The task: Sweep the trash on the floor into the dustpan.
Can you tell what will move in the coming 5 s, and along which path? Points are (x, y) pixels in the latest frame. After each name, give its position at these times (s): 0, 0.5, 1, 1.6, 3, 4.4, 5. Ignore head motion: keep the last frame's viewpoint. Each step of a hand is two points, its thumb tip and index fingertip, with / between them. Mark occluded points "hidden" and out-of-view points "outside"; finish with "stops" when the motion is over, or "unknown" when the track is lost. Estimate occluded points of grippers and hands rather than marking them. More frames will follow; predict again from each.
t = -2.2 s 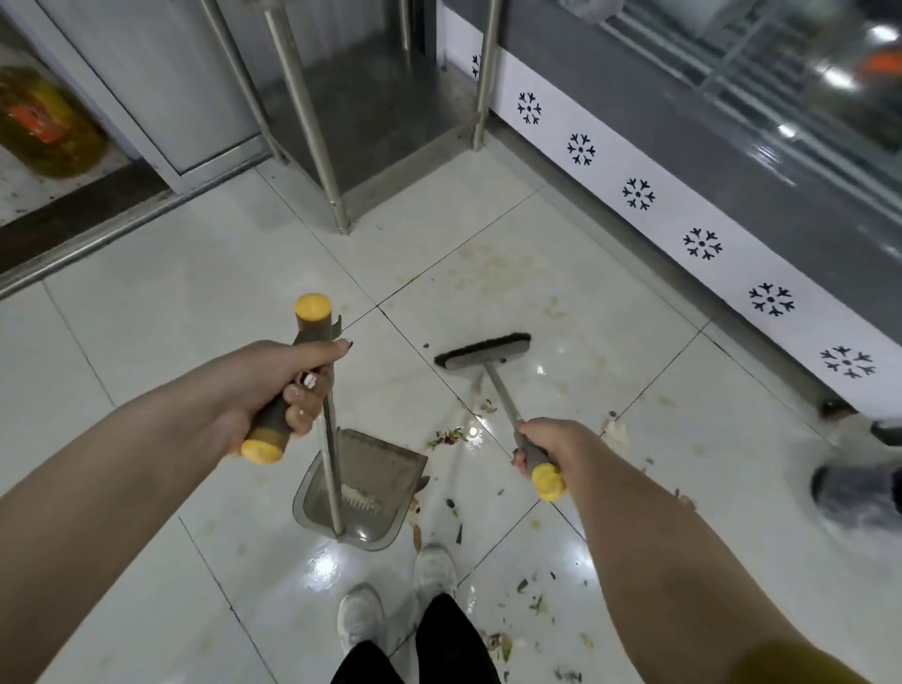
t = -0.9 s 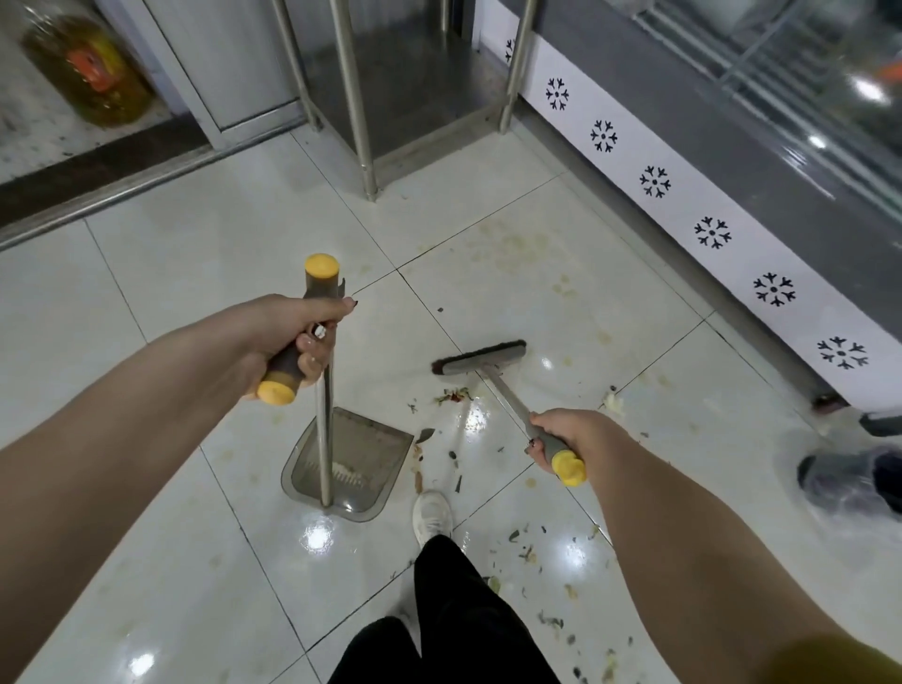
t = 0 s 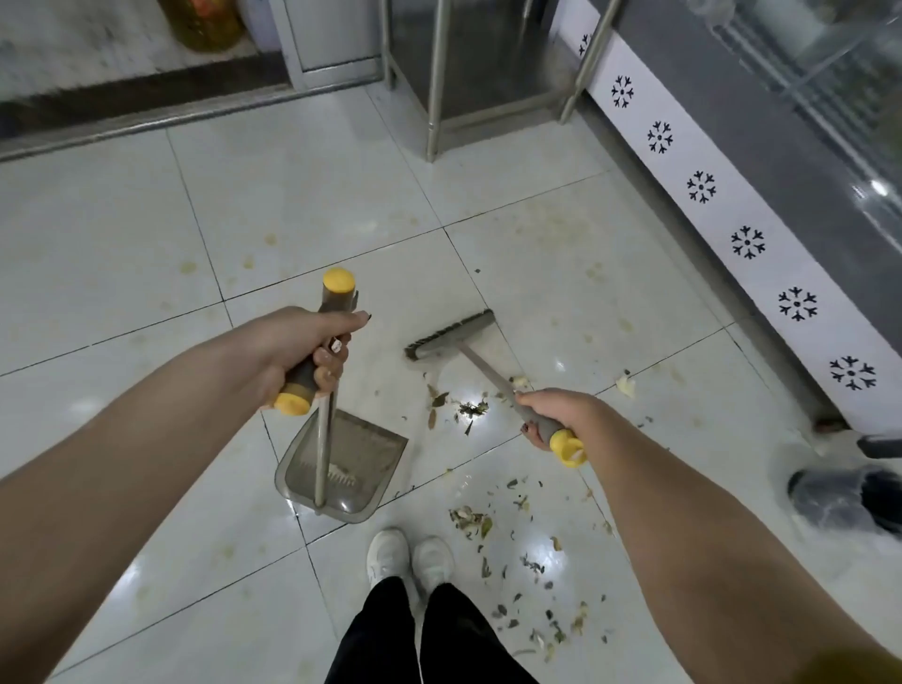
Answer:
grey broom with yellow-tipped handle: (492, 377) (477, 400) (535, 450) (398, 427) (440, 429) (478, 450) (548, 476)
long-handled translucent grey dustpan: (340, 464) (360, 471) (342, 525) (289, 540) (293, 549) (350, 522) (367, 543)
pile of vegetable scraps: (493, 508) (501, 509) (522, 540) (481, 536) (485, 558) (498, 548) (518, 561)
left hand: (372, 321)/(345, 336) (372, 320)/(353, 332) (371, 342)/(347, 358) (323, 366)/(294, 384) (378, 379)/(350, 389) (437, 374)/(412, 378) (458, 383)/(431, 390)
right hand: (506, 399)/(520, 423) (498, 439)/(513, 462) (564, 485)/(588, 512) (428, 460)/(443, 477) (461, 474)/(472, 498) (519, 501)/(524, 509) (599, 521)/(612, 543)

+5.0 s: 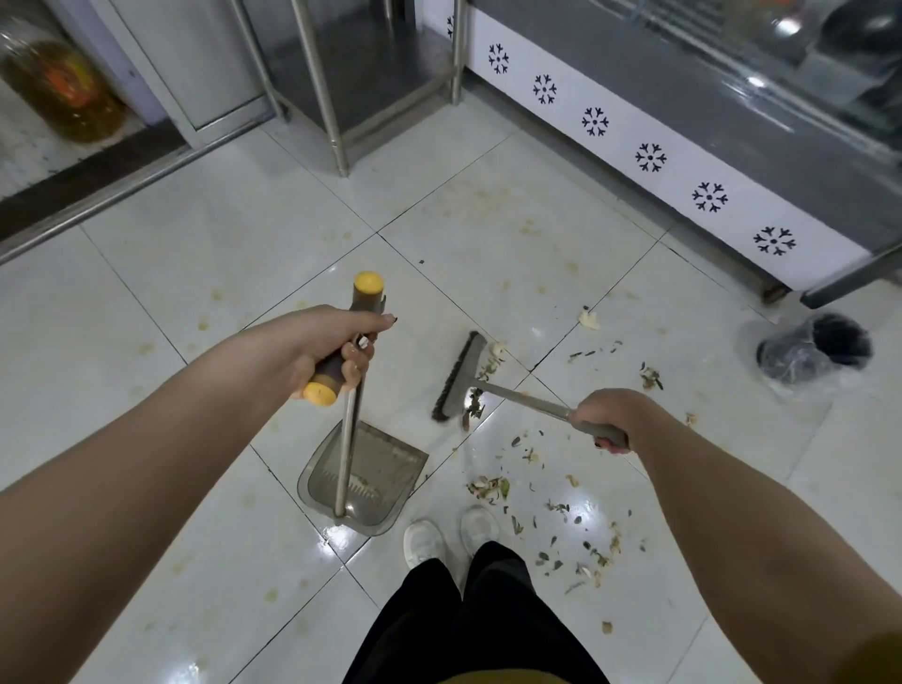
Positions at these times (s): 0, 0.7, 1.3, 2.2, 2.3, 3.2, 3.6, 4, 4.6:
grey broom with yellow-tipped handle: (521, 399) (565, 423) (518, 385) (560, 466) (558, 477) (537, 395) (578, 455) (579, 406) (639, 349)
long-handled translucent grey dustpan: (361, 477) (398, 472) (437, 432) (401, 416) (391, 419) (426, 357) (416, 376) (466, 340) (553, 246)
pile of vegetable scraps: (519, 479) (546, 496) (546, 474) (520, 488) (519, 492) (520, 438) (517, 466) (538, 437) (574, 398)
left hand: (397, 325)/(374, 335) (446, 322)/(422, 331) (471, 291)/(455, 299) (496, 300)/(471, 299) (497, 304)/(472, 302) (506, 261)/(486, 259) (525, 276)/(505, 272) (564, 234)/(545, 231) (658, 156)/(641, 149)
right hand: (574, 420)/(591, 434) (629, 448)/(640, 453) (560, 421)/(567, 433) (597, 530)/(596, 536) (587, 551)/(585, 556) (566, 447)/(565, 452) (602, 510)/(599, 516) (607, 467)/(605, 477) (671, 396)/(672, 405)

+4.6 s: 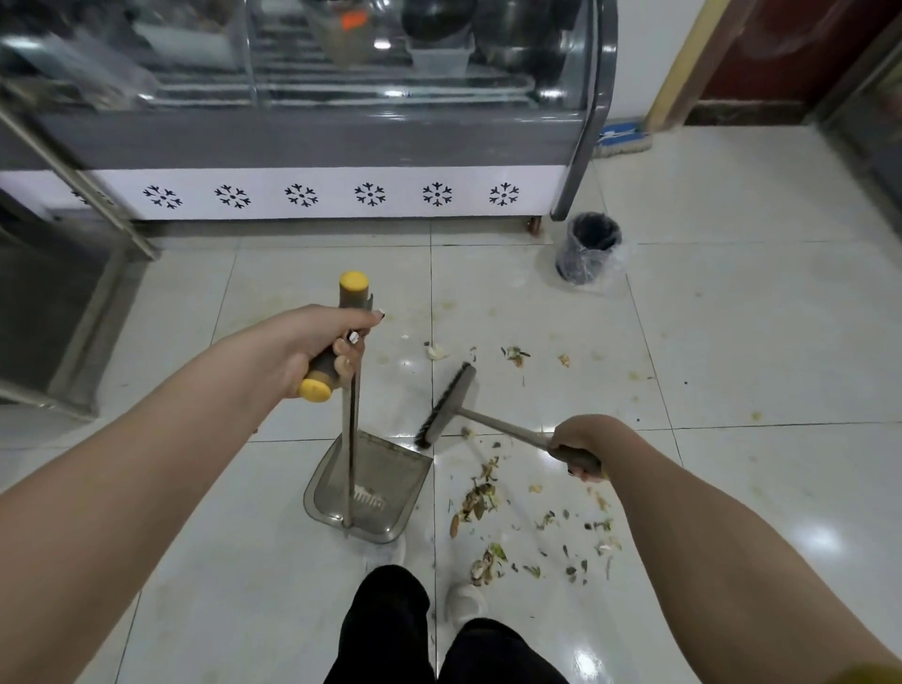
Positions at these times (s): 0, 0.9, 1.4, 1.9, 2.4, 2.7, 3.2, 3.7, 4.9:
grey broom with yellow-tipped handle: (505, 427) (438, 348) (464, 358) (494, 407) (496, 378) (490, 341) (547, 414) (552, 363) (599, 382)
long-handled translucent grey dustpan: (366, 485) (302, 310) (310, 312) (337, 331) (367, 335) (384, 318) (403, 324) (428, 319) (537, 353)
pile of vegetable scraps: (496, 522) (440, 437) (445, 445) (456, 462) (464, 459) (471, 447) (482, 457) (497, 442) (538, 457)
left hand: (384, 319)/(365, 332) (363, 223)/(341, 224) (386, 232)/(361, 229) (424, 245)/(402, 239) (452, 248)/(426, 242) (461, 246)/(433, 239) (493, 259)/(471, 251) (510, 255)/(483, 248) (600, 287)/(579, 281)
right hand: (559, 451)/(565, 454) (464, 384)/(467, 394) (490, 400)/(497, 413) (527, 451)/(535, 463) (520, 431)/(527, 450) (504, 380)/(504, 392) (573, 459)/(578, 470) (564, 411)/(569, 426) (614, 442)/(615, 463)

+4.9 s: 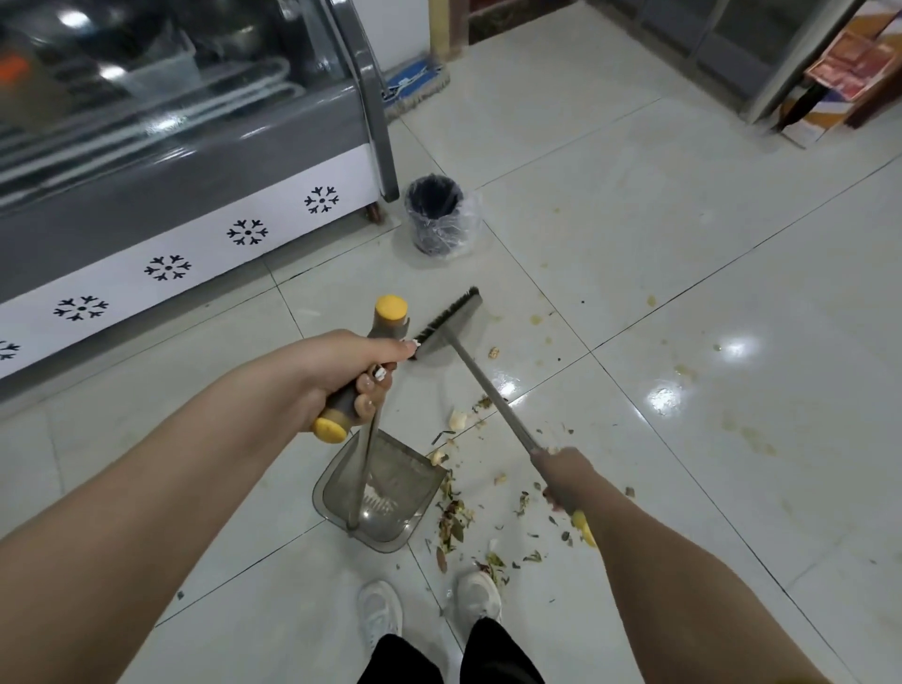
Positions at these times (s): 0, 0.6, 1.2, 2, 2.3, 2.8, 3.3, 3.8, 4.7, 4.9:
grey broom with yellow-tipped handle: (493, 395) (520, 461) (489, 575) (461, 599) (362, 543) (427, 582) (348, 568) (448, 644) outside outside
long-handled translucent grey dustpan: (378, 488) (347, 563) outside outside outside outside outside outside outside outside
pile of vegetable scraps: (469, 515) (458, 544) (420, 604) (409, 619) (394, 616) (392, 605) (384, 623) (417, 654) outside outside
left hand: (419, 350)/(386, 364) (403, 400)/(365, 419) (302, 522)/(247, 541) (240, 562)/(192, 589) (199, 565)/(132, 601) (201, 572)/(133, 603) (174, 598)/(97, 634) outside outside outside
right hand: (535, 455)/(547, 475) (557, 530)/(558, 542) outside outside (411, 610)/(422, 613) (488, 647)/(501, 644) (412, 627)/(422, 634) outside outside outside

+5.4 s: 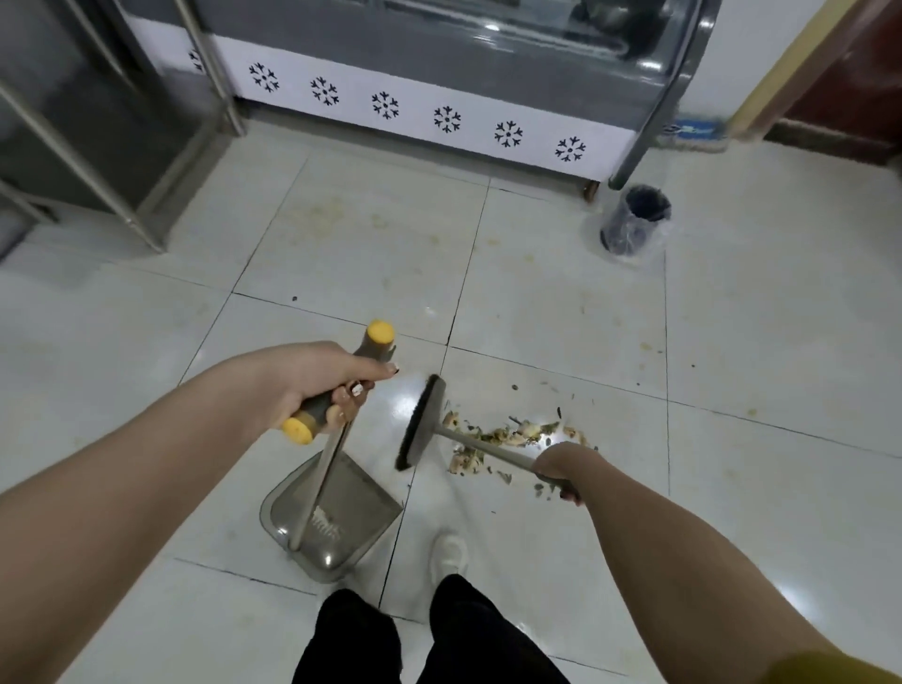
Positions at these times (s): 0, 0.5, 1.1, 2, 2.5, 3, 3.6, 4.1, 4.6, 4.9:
grey broom with yellow-tipped handle: (485, 447) (542, 483) (514, 543) (636, 507) (724, 562) (754, 505) (819, 501) (794, 489) (842, 493) (798, 436)
long-handled translucent grey dustpan: (330, 515) (322, 673) outside outside outside outside outside outside outside outside
pile of vegetable scraps: (500, 441) (518, 453) (509, 449) (532, 445) (544, 456) (551, 447) (559, 450) (548, 452) (569, 452) (560, 444)
left hand: (399, 376)/(364, 385) (397, 492)/(360, 515) (447, 551)/(419, 587) (643, 573)/(640, 620) (841, 679)/outside (851, 616)/(879, 668) (896, 581)/outside outside outside (894, 534)/outside
right hand: (551, 470)/(553, 473) (614, 505)/(616, 505) (584, 536)/(589, 554) (705, 489)/(693, 487) (792, 545)/(803, 539) (799, 463)/(803, 467) (861, 444)/(882, 434) (862, 459)/(838, 451) (891, 435)/(887, 419) (840, 369)/(820, 361)

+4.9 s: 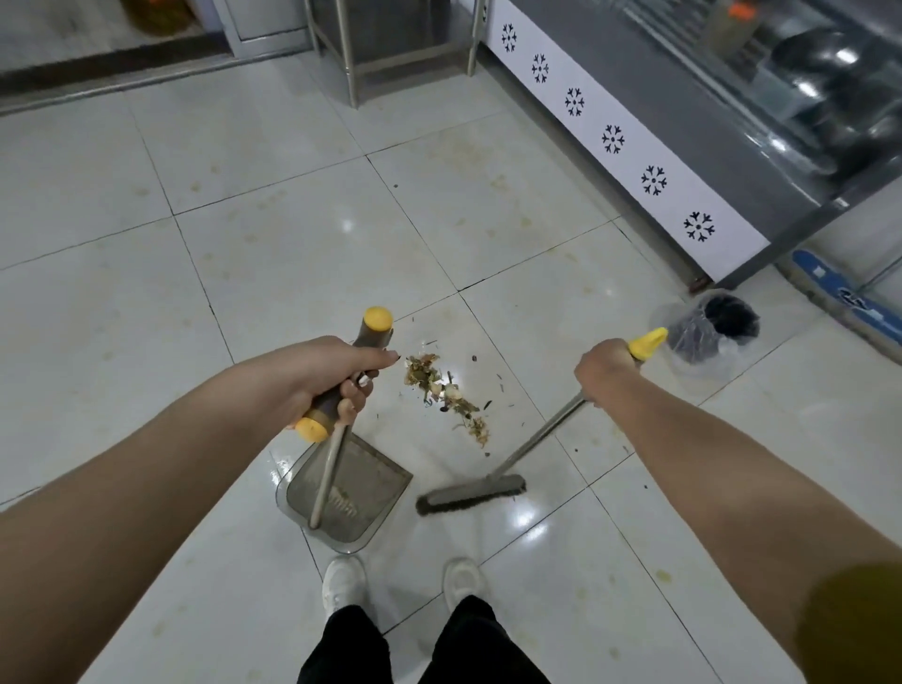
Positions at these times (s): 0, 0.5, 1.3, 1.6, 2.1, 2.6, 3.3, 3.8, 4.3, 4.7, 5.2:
grey broom with yellow-tipped handle: (541, 433) (558, 373) (552, 380) (544, 356) (625, 385) (698, 372) (649, 385) (744, 437) (682, 442) (625, 419) (643, 450)
long-handled translucent grey dustpan: (342, 489) (429, 462) (431, 486) (394, 477) (409, 426) (547, 345) (639, 355) (669, 363) (642, 364) (588, 376) (599, 404)
pile of vegetable scraps: (445, 395) (450, 390) (444, 381) (440, 378) (446, 369) stops
left hand: (401, 358)/(370, 374) (437, 333)/(414, 347) (447, 335)/(426, 350) (432, 321)/(408, 332) (495, 288)/(468, 296) (610, 238)/(583, 242) (701, 273)/(674, 271) (737, 309)/(718, 301) (729, 328)/(709, 315) (690, 327)/(667, 315) (680, 339)/(654, 332)
right hand: (619, 401)/(617, 393) (630, 336)/(629, 331) (613, 339)/(621, 332) (622, 332)/(621, 330) (713, 404)/(733, 399) (745, 416)/(738, 417) (647, 419)/(651, 425) (737, 480)/(741, 484) (675, 478)/(677, 483) (629, 468)/(636, 475) (631, 480)/(634, 486)

